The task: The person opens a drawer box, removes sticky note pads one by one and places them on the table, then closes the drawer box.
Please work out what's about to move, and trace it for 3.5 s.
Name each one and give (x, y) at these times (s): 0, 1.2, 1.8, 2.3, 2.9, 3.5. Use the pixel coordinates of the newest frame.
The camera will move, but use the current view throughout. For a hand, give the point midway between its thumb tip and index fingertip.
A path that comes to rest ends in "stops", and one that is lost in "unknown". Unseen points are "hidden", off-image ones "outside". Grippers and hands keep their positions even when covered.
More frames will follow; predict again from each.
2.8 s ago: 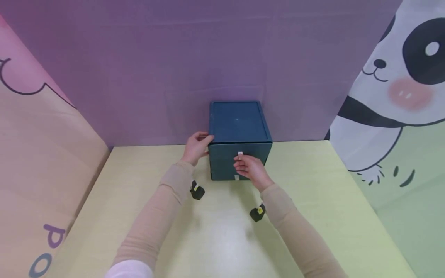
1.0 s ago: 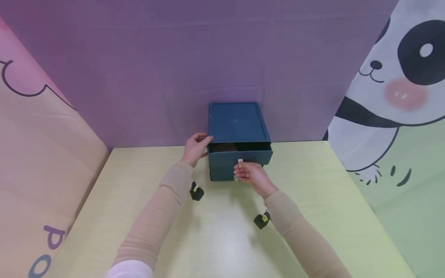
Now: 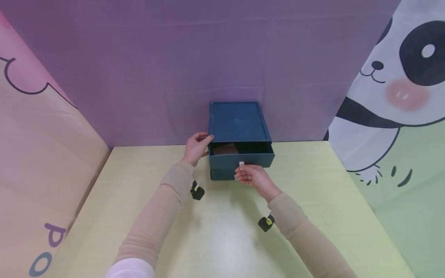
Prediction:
dark blue drawer with white pull tab: (241, 158) (242, 159) (243, 161) (242, 163) (243, 164) (244, 166)
right hand: (239, 169) (239, 172) (239, 176) (240, 179) (241, 183) (241, 185)

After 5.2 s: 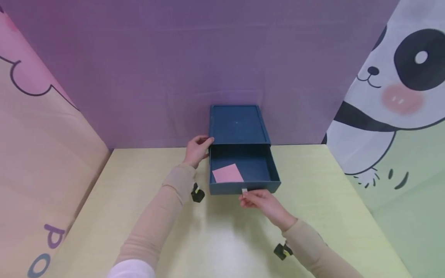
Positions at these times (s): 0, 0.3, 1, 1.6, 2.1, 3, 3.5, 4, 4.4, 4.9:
right hand: (241, 196) (241, 198) (241, 201) (242, 205) (243, 206) (243, 218) (250, 218) (234, 173) (225, 166) (223, 172)

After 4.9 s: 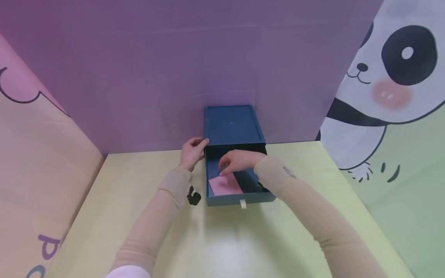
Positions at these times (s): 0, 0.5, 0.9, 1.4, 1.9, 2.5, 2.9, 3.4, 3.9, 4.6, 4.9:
pink sticky note pad: (225, 185) (225, 185) (225, 185) (224, 185) (224, 184) (224, 180) (223, 178) (222, 175) (222, 167) (230, 156) (238, 152)
right hand: (219, 172) (223, 181) (226, 181) (225, 181) (228, 181) (228, 172) (226, 170) (225, 166) (228, 157) (234, 146) (243, 143)

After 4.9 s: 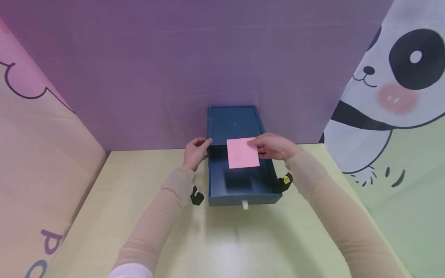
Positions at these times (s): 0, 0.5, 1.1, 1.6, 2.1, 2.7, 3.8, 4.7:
pink sticky note pad: (243, 153) (253, 149) (272, 147) (288, 150) (292, 166) (298, 179) (296, 186) (295, 187)
right hand: (246, 144) (258, 142) (276, 140) (294, 145) (296, 161) (307, 173) (305, 180) (301, 184)

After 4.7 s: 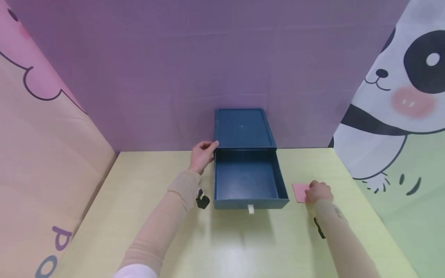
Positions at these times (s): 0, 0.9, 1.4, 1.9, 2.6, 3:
right hand: (309, 189) (307, 181) (305, 172) (294, 160) (277, 160) (264, 179)

